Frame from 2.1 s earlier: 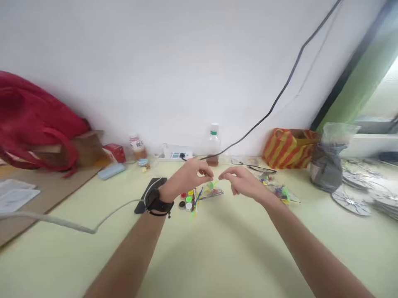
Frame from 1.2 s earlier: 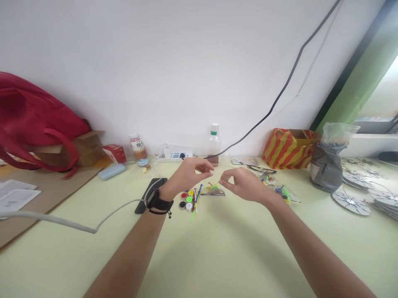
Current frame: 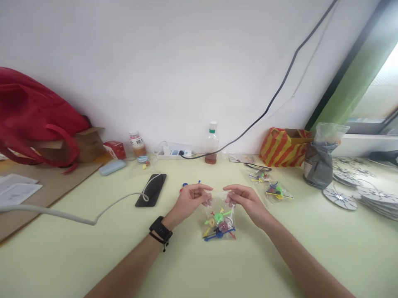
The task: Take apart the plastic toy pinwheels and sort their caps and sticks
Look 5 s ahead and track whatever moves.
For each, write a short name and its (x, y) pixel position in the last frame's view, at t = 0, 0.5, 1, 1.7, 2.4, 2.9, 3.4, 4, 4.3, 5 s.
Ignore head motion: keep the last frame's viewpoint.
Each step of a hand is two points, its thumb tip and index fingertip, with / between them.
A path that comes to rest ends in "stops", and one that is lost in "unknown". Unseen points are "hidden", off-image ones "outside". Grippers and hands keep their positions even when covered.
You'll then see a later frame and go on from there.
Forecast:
clear zip bag of colorful parts: (220, 221) (215, 218) (218, 222) (215, 218) (217, 216) (215, 212) (215, 218) (219, 212) (228, 192) (234, 184)
left hand: (213, 196)/(214, 192) (212, 195)/(210, 189) (213, 199)/(212, 194) (211, 197)/(211, 191) (211, 197)/(212, 194) (210, 197)/(211, 194) (216, 202)/(218, 199) (210, 194)/(207, 200) (190, 176)/(194, 182) (201, 197)/(200, 188)
right hand: (229, 195)/(223, 192) (227, 196)/(224, 197) (226, 196)/(223, 195) (226, 198)/(222, 189) (226, 197)/(224, 191) (229, 198)/(224, 197) (221, 202)/(219, 204) (228, 197)/(230, 202) (239, 185)/(238, 187) (231, 194)/(227, 195)

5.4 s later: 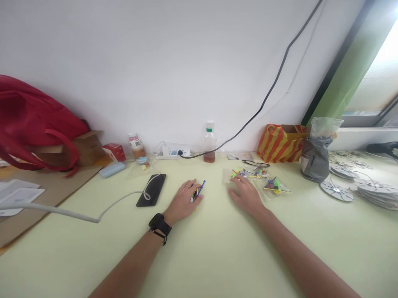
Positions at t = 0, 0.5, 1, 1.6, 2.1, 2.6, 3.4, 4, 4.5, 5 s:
white round cap: hidden (201, 212) (203, 212) (202, 203) (201, 196) (201, 191) (210, 199) stops
white plastic stick: hidden (210, 205) (213, 203) (214, 199) (218, 197) (215, 199) (210, 201) stops
blue plastic stick: (201, 189) (216, 199) hidden hidden hidden hidden hidden (233, 191) stops
green round cap: hidden (202, 206) (209, 195) stops
yellow round cap: hidden (206, 199) (215, 192) stops
left hand: (201, 196)/(202, 187) (203, 200)/(213, 187) (208, 199)/(211, 192) (209, 199)/(209, 189) (203, 196)/(203, 197) (203, 192)/(202, 192) (216, 204)/(216, 197) (217, 205)/(218, 198) stops
right hand: (232, 190)/(229, 181) (218, 207)/(213, 190) (226, 198)/(223, 200) (223, 200)/(220, 203) (232, 196)/(229, 198) (227, 202)/(223, 203) (221, 199)/(219, 201) (222, 203)/(217, 204) stops

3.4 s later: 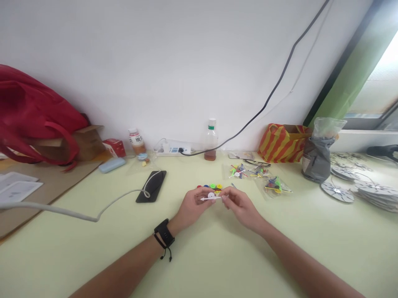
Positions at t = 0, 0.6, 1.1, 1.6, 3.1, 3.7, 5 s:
white plastic stick: (211, 198) (213, 200) (211, 201) (212, 201) (218, 200) stops
right hand: (223, 196)/(220, 199) (224, 200)/(219, 201) (223, 201)/(220, 204) (223, 201)/(219, 204) (228, 192)/(241, 213) (223, 195)/(220, 188) (228, 195)/(227, 181)

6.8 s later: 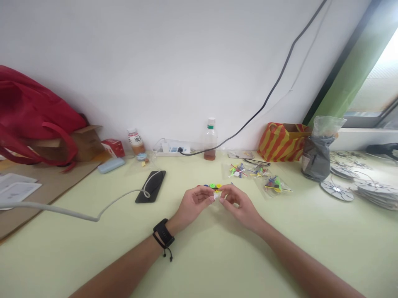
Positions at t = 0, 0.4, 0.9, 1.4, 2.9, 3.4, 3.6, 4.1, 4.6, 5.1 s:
white round cap: (215, 195) (215, 195) (216, 195) (215, 195) (216, 197) (257, 165) (247, 186) hidden hidden hidden
white plastic stick: (218, 196) (217, 195) (218, 195) (217, 198) (217, 196) (258, 164) (247, 185) hidden hidden hidden
blue plastic stick: (237, 190) (237, 190) (237, 190) (237, 190) (237, 190) (237, 190) (237, 190) (236, 190) (236, 189) (229, 193)
left hand: (216, 199)/(216, 194) (217, 199)/(214, 194) (217, 199)/(216, 195) (216, 199)/(215, 194) (218, 201)/(217, 197) (196, 185)/(197, 183) (196, 186)/(196, 183) (190, 196)/(195, 188) (202, 193)/(206, 184) (200, 190)/(203, 189)
right hand: (221, 199)/(218, 192) (227, 190)/(236, 214) (220, 201)/(216, 192) (225, 197)/(227, 206) (220, 200)/(215, 199) (260, 171)/(257, 172) (250, 189)/(251, 193) (241, 192)/(241, 194) (241, 190)/(240, 193) (238, 194)/(236, 197)

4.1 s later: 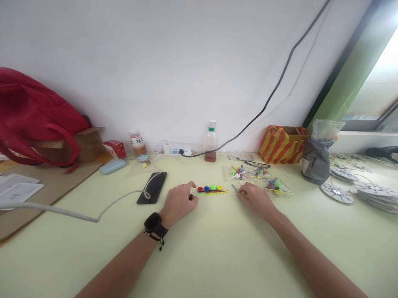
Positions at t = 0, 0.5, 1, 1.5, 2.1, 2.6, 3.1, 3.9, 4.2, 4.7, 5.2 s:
blue round cap: (206, 189) (206, 189) (203, 188) (200, 185) (213, 195) (215, 198) (216, 200) (216, 196) stops
blue plastic stick: (238, 191) (238, 189) (231, 193) (221, 193) (216, 196) (213, 200) (215, 201) (220, 201) (219, 204) (218, 203) (216, 201)
black round cap: (191, 197) hidden hidden hidden (196, 182) stops
left hand: (192, 197)/(196, 189) (203, 194)/(208, 185) (202, 191)/(205, 190) (201, 186)/(204, 184) (219, 204)/(217, 194) (218, 204)/(218, 198) (218, 205)/(216, 203) (217, 202)/(214, 198) (217, 201)/(214, 196) (217, 202)/(215, 197) (216, 199)/(212, 195)
right hand: (242, 194)/(242, 196) (242, 192)/(241, 195) (239, 195)/(237, 198) (232, 195)/(227, 196) (225, 196)/(222, 193) (220, 200)/(221, 204) (220, 200)/(220, 202) (225, 198)/(225, 179) (228, 191)/(238, 213) (220, 202)/(218, 202) (231, 189)/(240, 212)

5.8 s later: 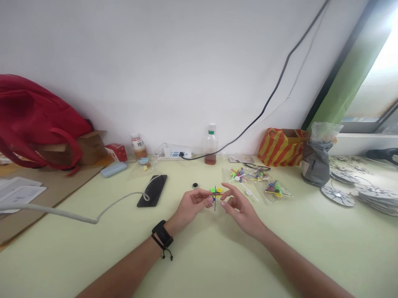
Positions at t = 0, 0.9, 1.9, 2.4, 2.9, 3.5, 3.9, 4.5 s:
blue round cap: (213, 199) (216, 205) (239, 199) hidden hidden (243, 192) stops
blue plastic stick: (215, 199) (218, 208) (236, 195) (240, 193) (244, 191) stops
red round cap: (197, 191) (197, 191) (196, 192) (195, 187) (209, 199) (210, 197) (211, 198) (216, 204)
red plastic stick: hidden hidden (218, 195) (218, 195) (220, 199) (217, 200) (217, 202) (219, 205)
left hand: (215, 200)/(214, 196) (217, 205)/(217, 202) (195, 191)/(198, 189) (197, 189)/(197, 188) (210, 203)/(211, 202) (215, 204)/(212, 197) (215, 203)/(214, 199) (216, 205)/(217, 205)
right hand: (223, 202)/(221, 185) (220, 208)/(219, 208) (241, 198)/(240, 202) (237, 194)/(232, 191) (231, 198)/(228, 203) (222, 200)/(224, 205) (222, 200)/(224, 206) (223, 197)/(225, 203)

